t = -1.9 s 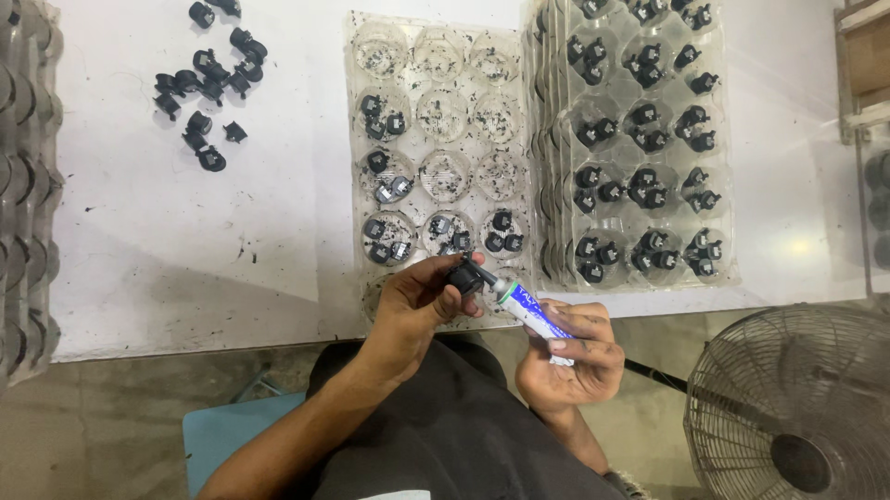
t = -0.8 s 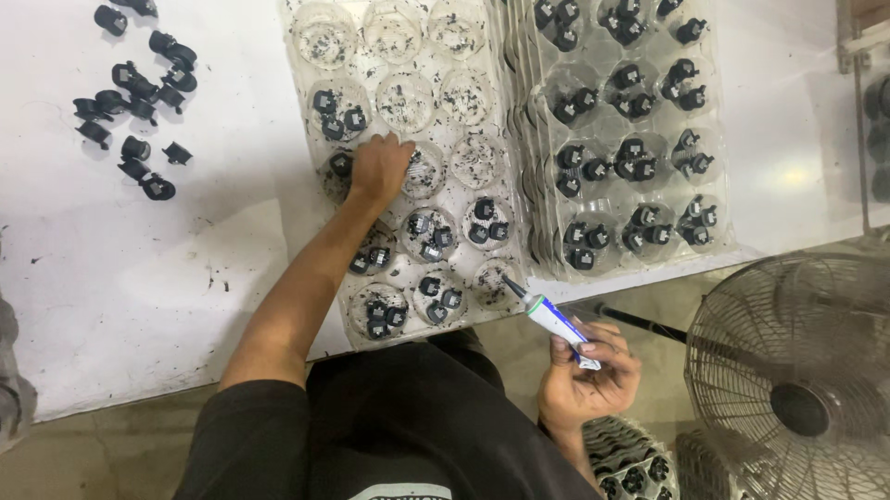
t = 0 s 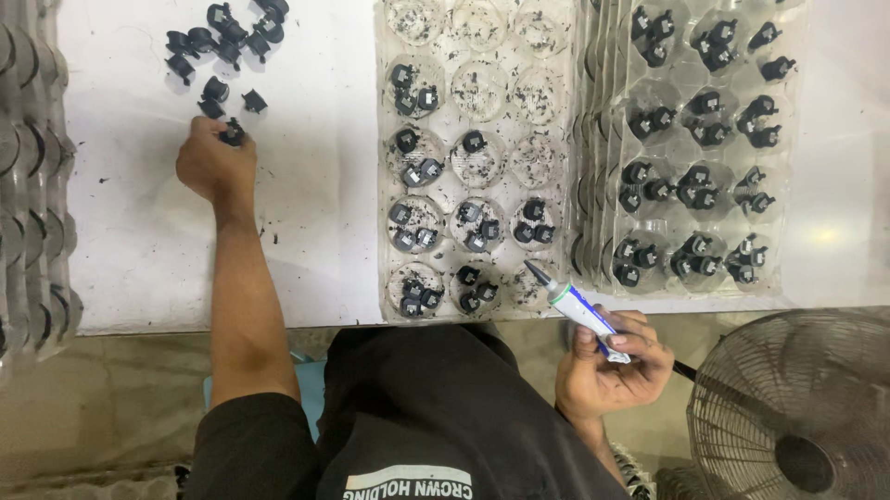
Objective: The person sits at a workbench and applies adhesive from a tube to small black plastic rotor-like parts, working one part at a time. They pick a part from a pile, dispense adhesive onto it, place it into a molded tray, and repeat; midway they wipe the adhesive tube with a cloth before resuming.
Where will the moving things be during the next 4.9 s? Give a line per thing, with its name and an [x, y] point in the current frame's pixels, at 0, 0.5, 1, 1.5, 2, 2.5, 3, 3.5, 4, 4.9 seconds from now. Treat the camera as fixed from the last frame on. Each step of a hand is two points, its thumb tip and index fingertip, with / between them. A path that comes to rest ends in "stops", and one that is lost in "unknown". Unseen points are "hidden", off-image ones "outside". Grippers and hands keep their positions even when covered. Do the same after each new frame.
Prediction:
blue and white adhesive tube: [580, 311] [545, 266] [572, 290] [574, 295] [576, 296] [578, 296] [587, 302] [584, 298] [654, 279] [607, 267]
black plastic rotor part: [231, 133] [380, 201] [495, 230] [520, 235] [520, 232] [531, 244] [537, 261] [536, 256] [465, 184] [470, 176]
black plastic rotor part: [253, 101] [253, 101] [253, 101] [253, 101] [253, 101] [253, 101] [253, 101] [253, 101] [253, 101] [303, 115]
left hand: [247, 141]/[221, 131] [391, 216]/[374, 183] [482, 240]/[497, 193] [500, 251]/[520, 202] [506, 249]/[519, 198] [519, 258]/[523, 212] [512, 274]/[531, 243] [492, 257]/[517, 238] [463, 195]/[442, 177] [258, 124]/[237, 78]
right hand: [584, 326]/[620, 342] [553, 285]/[581, 277] [567, 297]/[608, 327] [572, 293]/[604, 326] [577, 293]/[606, 324] [581, 299]/[617, 327] [590, 302]/[622, 334] [587, 301]/[619, 329] [652, 288]/[690, 305] [610, 278]/[643, 282]

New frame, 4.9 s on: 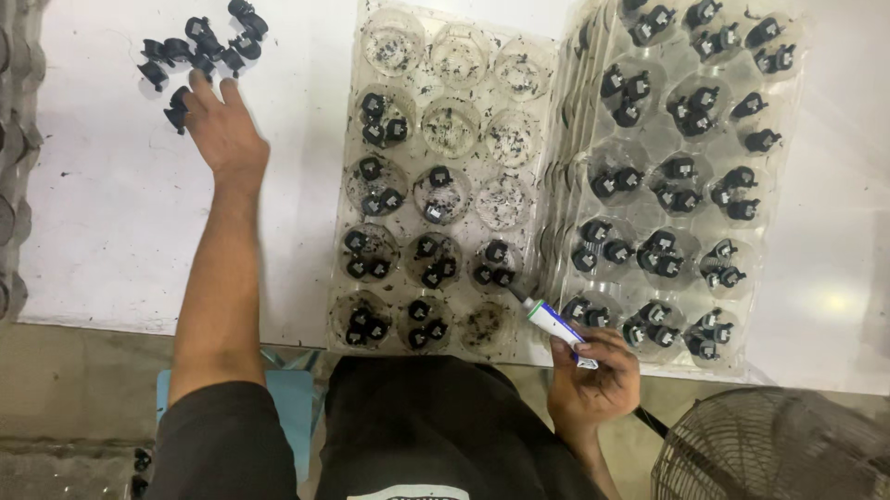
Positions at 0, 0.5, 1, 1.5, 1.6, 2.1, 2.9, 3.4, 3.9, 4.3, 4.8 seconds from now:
blue and white adhesive tube: [555, 326] [503, 329] [496, 351] [475, 404] [471, 404] [467, 411] [480, 407] [485, 398] [614, 405] [632, 405] [600, 358]
black plastic rotor part: [271, 132] [297, 142] [353, 316] [335, 362] [333, 366] [358, 359] [399, 364] [401, 363] [461, 211] [476, 200] [495, 187]
left hand: [241, 133]/[222, 87] [304, 156]/[299, 125] [400, 320]/[391, 275] [391, 338]/[394, 296] [391, 344]/[390, 301] [397, 347]/[398, 302] [414, 362]/[433, 316] [400, 351]/[435, 319] [469, 215]/[460, 190] [466, 196]/[476, 183] [316, 137]/[308, 112]
right hand: [557, 339]/[588, 349] [505, 342]/[539, 350] [491, 361]/[529, 386] [470, 401]/[504, 442] [467, 398]/[495, 438] [472, 411]/[487, 446] [480, 411]/[510, 446] [488, 397]/[513, 437] [604, 408]/[644, 451] [624, 411]/[663, 445] [596, 368]/[631, 391]

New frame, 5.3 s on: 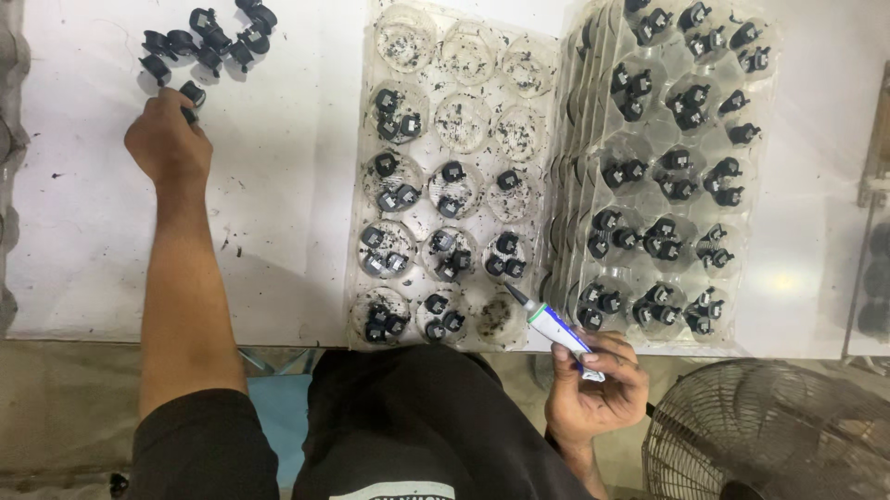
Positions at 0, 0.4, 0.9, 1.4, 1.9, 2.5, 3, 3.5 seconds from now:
blue and white adhesive tube: [559, 332] [546, 331] [513, 344] [496, 371] [524, 405] [507, 406] stops
black plastic rotor part: [188, 115] [195, 138] [359, 299] [374, 331] [398, 362] [420, 377] [425, 371] [424, 356]
left hand: [186, 126]/[184, 105] [216, 134]/[194, 118] [402, 293]/[374, 236] [402, 313]/[386, 271] [421, 344]/[411, 302] [427, 349]/[429, 307] [433, 353]/[433, 305] [435, 348]/[433, 299]
right hand: [558, 345]/[593, 360] [546, 341]/[580, 353] [509, 356]/[551, 371] [490, 381]/[536, 394] [521, 409]/[548, 431] [497, 398]/[531, 434] [503, 393]/[533, 427] [506, 400]/[533, 431]

